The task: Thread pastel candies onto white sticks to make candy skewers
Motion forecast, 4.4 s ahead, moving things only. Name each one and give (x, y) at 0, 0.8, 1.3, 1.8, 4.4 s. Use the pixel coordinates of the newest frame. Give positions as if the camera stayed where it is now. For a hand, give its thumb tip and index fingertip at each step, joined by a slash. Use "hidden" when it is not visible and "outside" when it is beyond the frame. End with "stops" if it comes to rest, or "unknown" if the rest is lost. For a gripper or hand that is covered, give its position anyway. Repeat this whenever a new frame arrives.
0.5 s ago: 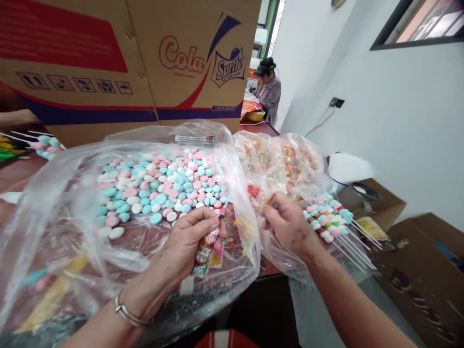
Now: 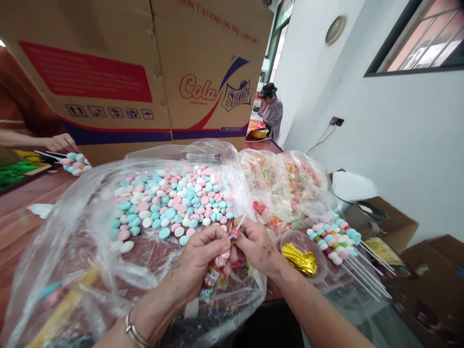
candy skewer in printed wrapper: (218, 265) (225, 261) (226, 260) hidden (220, 290)
right hand: (232, 234)/(231, 237) (236, 241)/(235, 255) (241, 254)/(230, 251) (229, 262)/(228, 266) (245, 281)/(236, 275)

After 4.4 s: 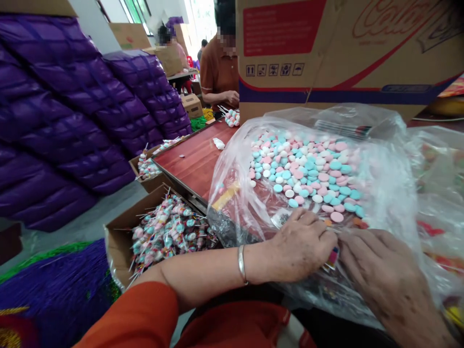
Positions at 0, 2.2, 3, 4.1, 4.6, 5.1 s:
pastel candy skewer with pink end: hidden outside (455, 281) (376, 259) (354, 258) (355, 243)
clear printed candy wrapper: hidden (361, 243) (344, 241) (340, 248) (341, 255) (341, 241)
left hand: (329, 245)/(330, 242) (351, 231)/(347, 238) (344, 233)/(327, 239) (363, 273)/(365, 265) (367, 289)/(360, 264) (377, 267)/(383, 241)

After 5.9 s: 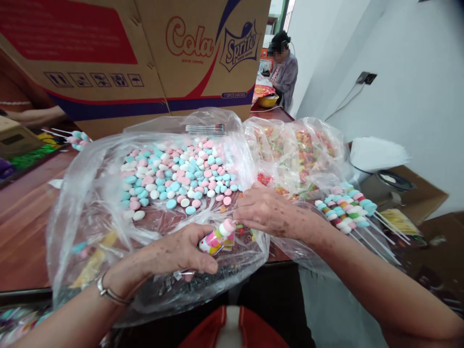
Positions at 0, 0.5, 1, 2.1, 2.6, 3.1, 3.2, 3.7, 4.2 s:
pastel candy skewer with pink end: (216, 239) (216, 241) (213, 242) (211, 239) (207, 250) (204, 255) (208, 254) (204, 261) (197, 260)
clear printed candy wrapper: (210, 244) (214, 244) (211, 244) (209, 240) (206, 253) (203, 258) (208, 257) (203, 265) (196, 263)
left hand: (223, 272)/(228, 249) (233, 265)/(238, 242) (232, 258)/(228, 241) (229, 261)/(228, 243) (227, 221)/(223, 244) (223, 207)/(220, 236) (224, 211)/(222, 233) (225, 229)/(232, 237) (227, 236)/(222, 250)
right hand: (237, 223)/(244, 226) (227, 233)/(234, 235) (221, 237)/(229, 238) (224, 236)/(234, 242) (227, 208)/(216, 194) (211, 231)/(223, 221) (216, 223)/(226, 224) (225, 232)/(226, 213) (237, 222)/(233, 228)

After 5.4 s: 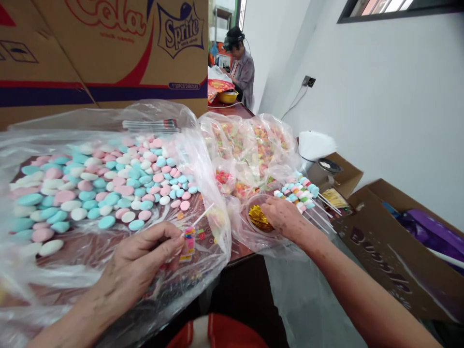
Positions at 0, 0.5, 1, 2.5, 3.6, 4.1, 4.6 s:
left hand: (188, 238)/(178, 253) (185, 231)/(176, 242) (192, 234)/(184, 242) (185, 226)/(194, 226) unknown
right hand: (267, 214)/(263, 216) (269, 211)/(267, 215) (268, 208)/(261, 210) (196, 220)/(193, 225) outside (186, 240)/(183, 235) (184, 230)/(180, 240)

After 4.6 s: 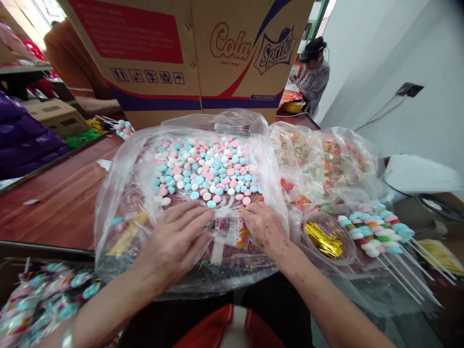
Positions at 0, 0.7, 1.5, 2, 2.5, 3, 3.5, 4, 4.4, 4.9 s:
pastel candy skewer with white end: hidden hidden (363, 233) (313, 226) (290, 224) (282, 232) (272, 231) (258, 236) (242, 244) (239, 238)
clear printed candy wrapper: (226, 230) (247, 230) (264, 221) (244, 224) (238, 228) (233, 227) (238, 229) (235, 239) (232, 249) (232, 241)
left hand: (204, 234)/(212, 217) (244, 228)/(237, 236) (252, 221)/(251, 223) (237, 223)/(234, 234) (233, 227)/(224, 235) (230, 224)/(222, 233) (235, 229)/(228, 239) unknown
right hand: (248, 217)/(243, 224) (254, 216)/(271, 233) (385, 263)/(379, 266) (369, 254)/(359, 244) (343, 240)/(332, 233) (336, 244)/(324, 239) (318, 239)/(307, 238) (301, 239)/(290, 238) (268, 241)/(267, 246) (273, 236)/(268, 238)

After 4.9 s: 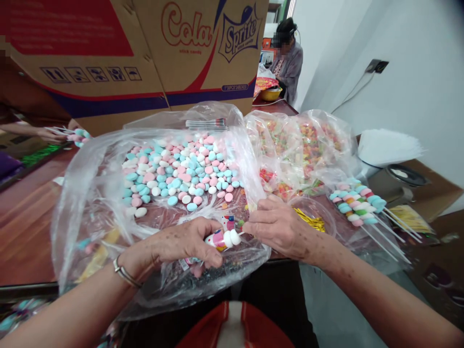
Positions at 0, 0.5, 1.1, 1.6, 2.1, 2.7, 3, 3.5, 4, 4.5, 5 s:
pastel candy skewer with white end: (216, 242) (219, 243) (207, 255) (214, 239) (216, 238) (220, 239) (210, 259) (208, 262) (218, 246) (227, 232) (226, 241)
clear printed candy wrapper: (209, 246) (214, 247) (205, 258) (213, 242) (216, 238) (219, 242) (208, 260) (206, 263) (216, 248) (226, 234) (224, 244)
left hand: (227, 267)/(228, 251) (232, 268)/(234, 250) (235, 215)/(235, 239) (233, 204)/(224, 225) (231, 236)/(233, 231) (229, 216)/(228, 227) (238, 228)/(241, 253) (241, 230)/(234, 259) (248, 248)/(250, 249) (241, 218)/(234, 230) (245, 220)/(236, 230)
right hand: (250, 233)/(248, 235) (245, 235)/(249, 240) (245, 209)/(237, 187) (226, 225)/(233, 226) (246, 207)/(243, 208) (234, 218)/(235, 216) (238, 232)/(234, 238) (252, 234)/(241, 223) (251, 240)/(257, 249) (303, 212)/(300, 215) (309, 206)/(302, 208)

